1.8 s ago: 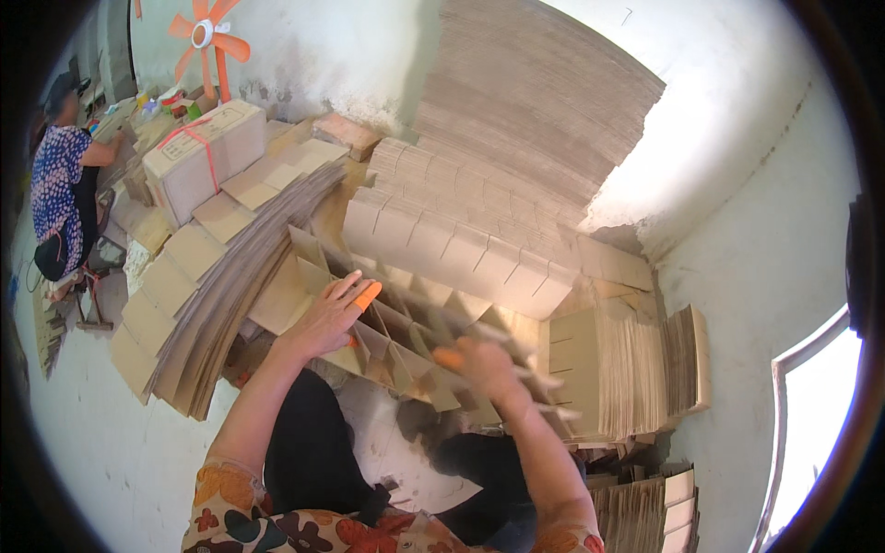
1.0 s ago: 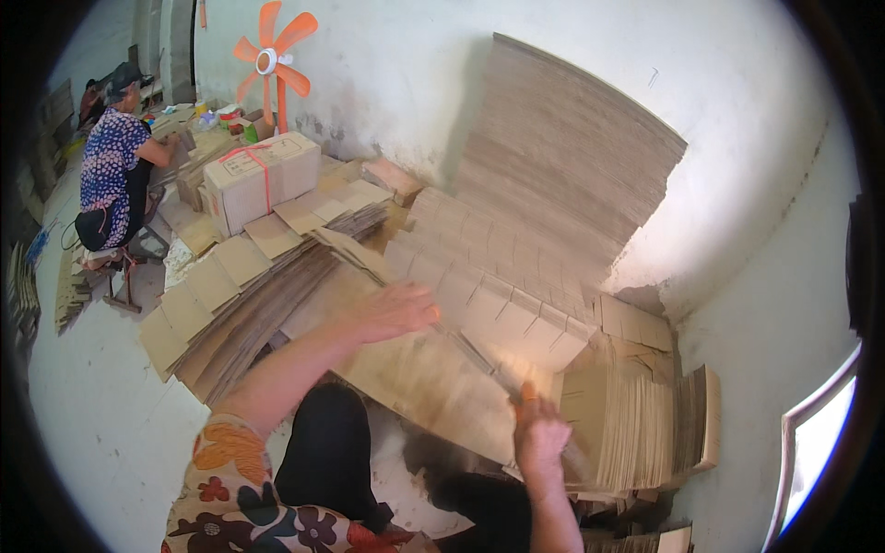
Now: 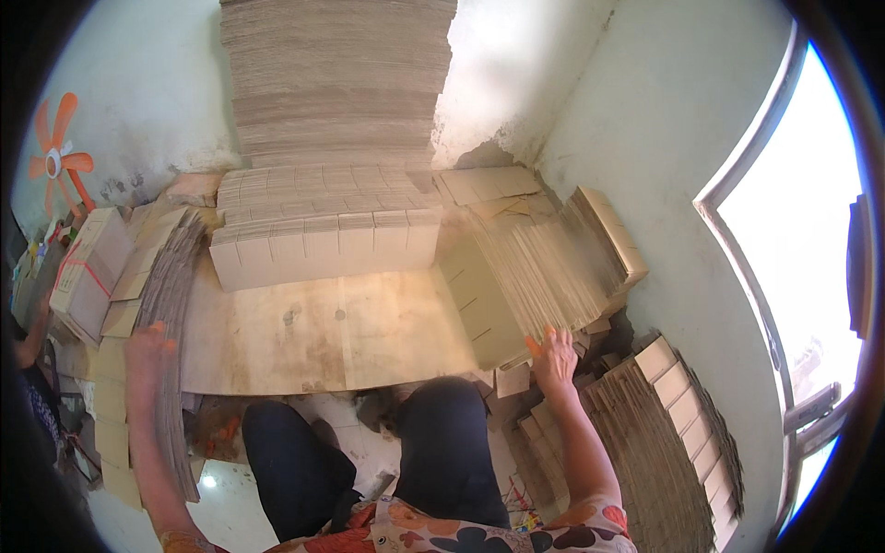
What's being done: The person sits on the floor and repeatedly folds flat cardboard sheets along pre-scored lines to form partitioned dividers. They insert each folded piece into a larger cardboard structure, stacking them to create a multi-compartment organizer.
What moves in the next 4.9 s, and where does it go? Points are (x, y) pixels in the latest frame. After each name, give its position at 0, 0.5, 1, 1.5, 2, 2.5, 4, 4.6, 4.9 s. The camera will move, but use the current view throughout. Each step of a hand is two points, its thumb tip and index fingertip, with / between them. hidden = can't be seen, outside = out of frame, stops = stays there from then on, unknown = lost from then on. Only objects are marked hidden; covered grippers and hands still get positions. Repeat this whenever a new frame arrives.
cardboard grid divider: (145, 318) (117, 334) stops
short slotted cardboard strip: (481, 304) (482, 293) (529, 232) (477, 228) (436, 211) (434, 227) (431, 230) (434, 239) (429, 241)
long slotted cardboard strip: (328, 253) (328, 253) (329, 258) (335, 258) (347, 294) (358, 303) (375, 331) stops
long slotted cardboard strip: hidden hidden hidden hidden (336, 242) (336, 242) (357, 262) (371, 288) (371, 292)
left hand: (165, 346)/(158, 339) (302, 303)/(295, 296) (379, 246)/(375, 221) (388, 238)/(389, 234) (413, 280)/(414, 278) (423, 296)/(429, 287) (400, 259)/(403, 255) (387, 238)/(382, 221) (377, 234)/(379, 230)
right hand: (530, 342)/(546, 329) (513, 324)/(529, 316) (557, 298)/(556, 303) (503, 277)/(518, 263) (463, 269)/(473, 251) (450, 294)/(458, 270) (457, 311)/(459, 272) (462, 320)/(462, 283) (461, 323)/(458, 284)

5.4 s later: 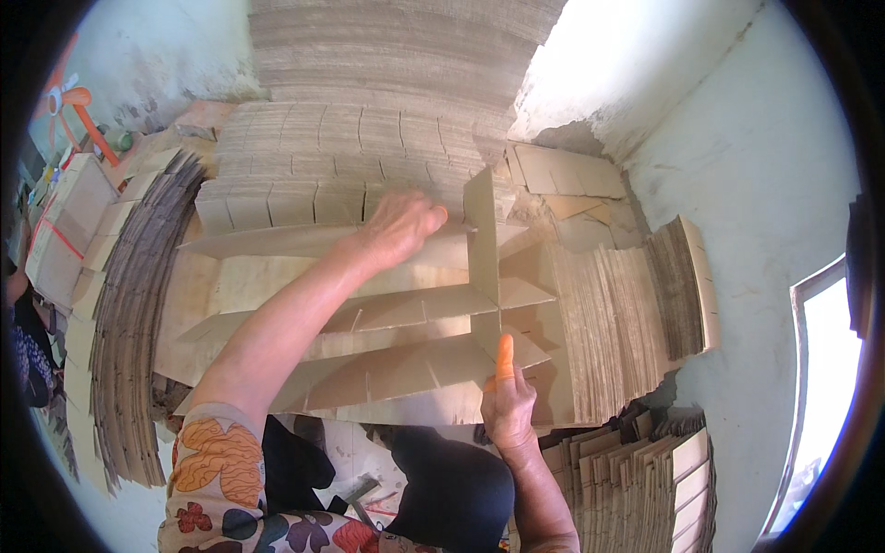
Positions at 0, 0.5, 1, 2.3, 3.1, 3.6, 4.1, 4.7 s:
short slotted cardboard strip: (484, 270) (483, 284) (450, 330) hidden (446, 383) stops
long slotted cardboard strip: (380, 376) (372, 398) (338, 400) (314, 398) (319, 404) (319, 404) (337, 407) (334, 399)
long slotted cardboard strip: (376, 311) (370, 325) (327, 332) (303, 332) (311, 356) stops
long slotted cardboard strip: (353, 241) (348, 267) (313, 307) (281, 328) (281, 328) (302, 313) (307, 292) (307, 292)
short slotted cardboard strip: hidden hidden (534, 328) (422, 341) (406, 373) (403, 388) (388, 407) (388, 407)
short slotted cardboard strip: hidden hidden hidden hidden hidden hidden (530, 335) (598, 304)
left hand: (420, 222)/(420, 224) (410, 243)/(411, 244) (390, 283)/(394, 266) (356, 388)/(352, 376) (342, 342)/(333, 333) (357, 324)/(346, 300) (346, 408)/(327, 378) (304, 417)/(282, 396)
right hand: (497, 381)/(509, 336) (504, 395)/(512, 348) (490, 389)/(489, 357) (483, 386)/(496, 347) (467, 408)/(465, 363) (463, 408)/(449, 364) (546, 369)/(570, 342) (591, 358)/(606, 355)

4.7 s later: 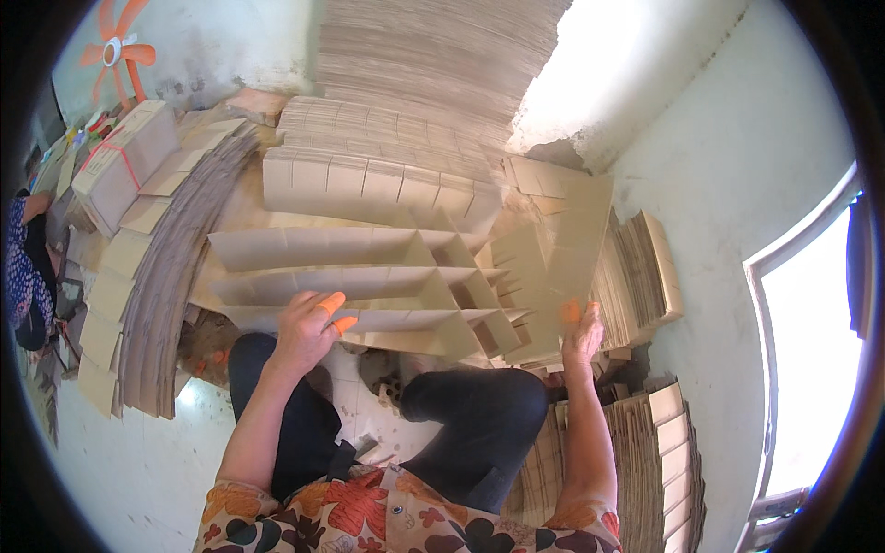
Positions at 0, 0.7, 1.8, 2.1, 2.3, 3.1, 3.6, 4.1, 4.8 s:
short slotted cardboard strip: (574, 263) (415, 257) (391, 283) stops
short slotted cardboard strip: hidden hidden hidden (525, 281) (524, 282) (513, 219) (370, 251) (369, 247) (352, 279)
left hand: (349, 324)/(340, 296) (366, 322)/(363, 320) (368, 315)/(368, 307) (363, 324)/(362, 297) (350, 326)/(347, 295) (328, 320)/(327, 305) (328, 317)/(332, 311) stops
right hand: (571, 307)/(582, 306) (461, 298)/(467, 256) (420, 324)/(421, 316) (533, 296)/(552, 281) (543, 337)/(563, 321) (539, 287)/(554, 268) (415, 306)/(427, 265) (412, 301)/(422, 261) (387, 322)/(373, 300)

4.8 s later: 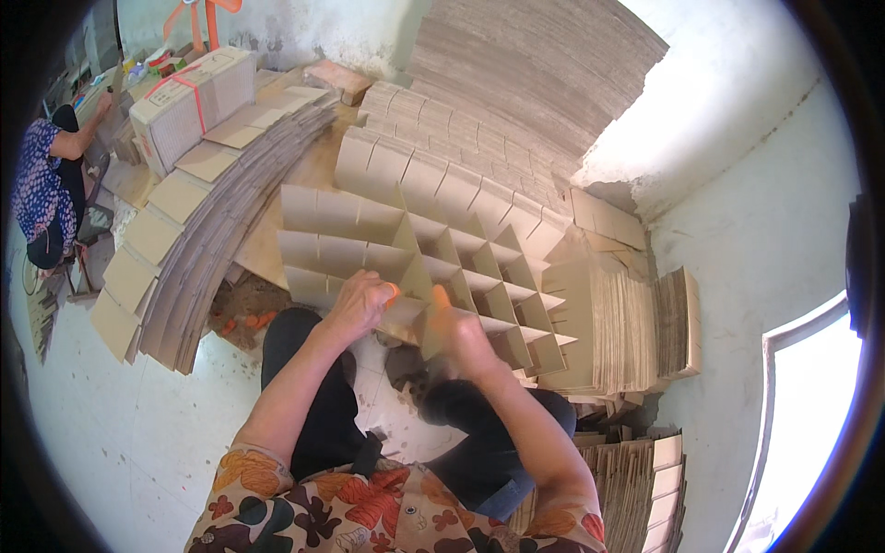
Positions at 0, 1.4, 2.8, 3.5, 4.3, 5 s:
long slotted cardboard strip: (415, 312) (427, 318) (393, 313) (400, 308) (429, 316) (423, 317)
short slotted cardboard strip: (570, 321) (631, 258) (377, 251) (370, 266) stops
short slotted cardboard strip: hidden hidden hidden (570, 326) (570, 314) (639, 257)
left hand: (383, 301)/(392, 297) (350, 302)/(353, 275) (346, 290)/(347, 292) (346, 287)/(351, 286) (330, 294)/(334, 264) (308, 292)/(304, 261)
right hand: (441, 324)/(433, 300) (630, 324)/(636, 319) (397, 297)/(401, 279) (381, 314)/(385, 288) (578, 359)/(601, 352) (626, 318)/(637, 309)

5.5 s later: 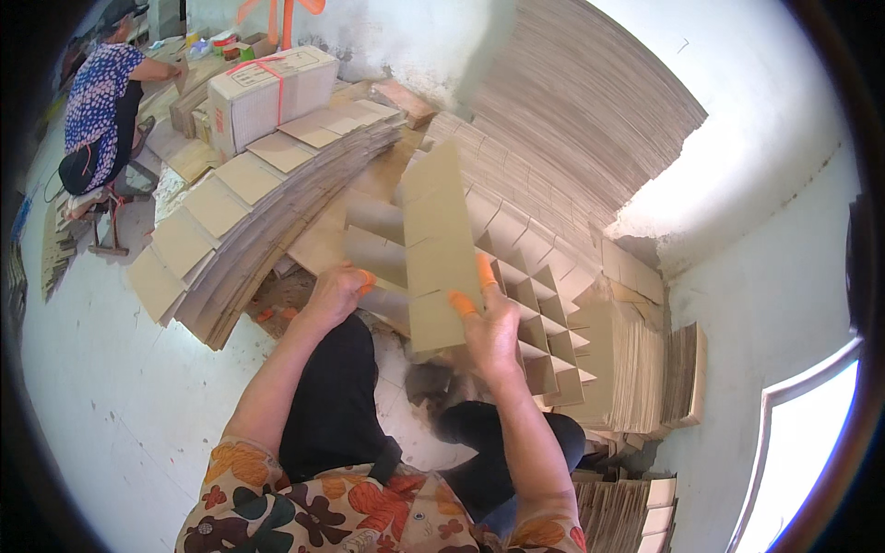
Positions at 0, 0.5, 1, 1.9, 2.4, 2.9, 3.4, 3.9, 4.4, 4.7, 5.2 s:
long slotted cardboard strip: (401, 307) (383, 304) (422, 316) hidden hidden hidden hidden hidden hidden hidden hidden
short slotted cardboard strip: (440, 249) (403, 240) (390, 248) hidden hidden hidden hidden hidden hidden hidden hidden
cardboard grid divider: hidden hidden hidden (458, 300) (442, 274) (427, 224) (256, 163) (285, 152) stops
short slotted cardboard strip: hidden hidden hidden hidden hidden hidden (585, 351) (591, 358) (629, 297) (616, 263) (602, 263)
long slotted cardboard strip: hidden hidden hidden (488, 233) (488, 233) (488, 233) (488, 233) (488, 233) (479, 242) (478, 248) (479, 273)
left hand: (365, 288)/(372, 281) (364, 287)/(369, 282) (367, 282)/(374, 276) (385, 295)/(413, 256) (422, 264)/(457, 238) (427, 248)/(452, 232) (247, 191)/(250, 176) (443, 242)/(445, 227) (549, 255)/(553, 249) (548, 269)/(551, 269) (545, 291)/(546, 290)
right hand: (459, 293)/(482, 257) (421, 278)/(436, 240) (401, 278)/(412, 248) (472, 309)/(480, 298) (473, 325)/(494, 314) (537, 324)/(549, 307) (603, 392)/(619, 385) (604, 392)/(616, 396) (612, 350)/(632, 341) (602, 321)/(622, 311) (589, 321)/(606, 309)

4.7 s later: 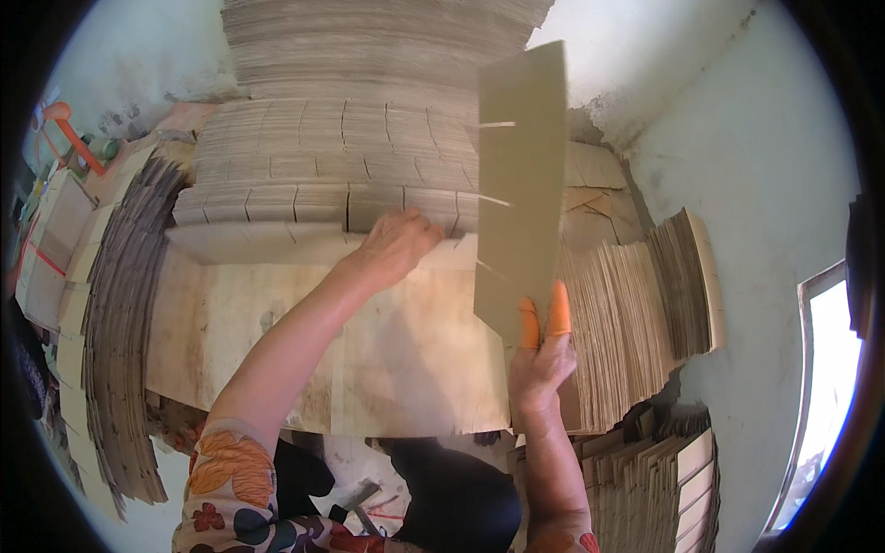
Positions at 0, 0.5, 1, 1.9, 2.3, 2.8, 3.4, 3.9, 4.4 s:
short slotted cardboard strip: (521, 194) (500, 200) (496, 210) (502, 210) (492, 219) (496, 242) (485, 253) (482, 266) (482, 294)
long slotted cardboard strip: (332, 246) (347, 279) (365, 323) (380, 343) (379, 344) (378, 350) (377, 363) (376, 371) (373, 406)
long slotted cardboard strip: hidden (329, 232) (329, 232) (327, 233) (333, 243) (359, 296) (370, 305) (364, 311) (360, 340)
long slotted cardboard strip: hidden hidden hidden hidden hidden (324, 231) (320, 234) (332, 246) (333, 270)
left hand: (420, 243)/(425, 241) (427, 281)/(428, 279) (465, 295)/(451, 261) (425, 219)/(427, 216) (426, 233)/(428, 230) (451, 266)/(444, 244) (404, 215)/(413, 211) (413, 226)/(416, 228) (408, 246)/(411, 248)
right hand: (529, 309)/(559, 283) (508, 312)/(531, 282) (494, 327)/(515, 290) (504, 339)/(526, 300) (501, 342)/(520, 301) (502, 357)/(517, 312) (501, 368)/(512, 329) (500, 378)/(512, 337) (505, 403)/(517, 360)

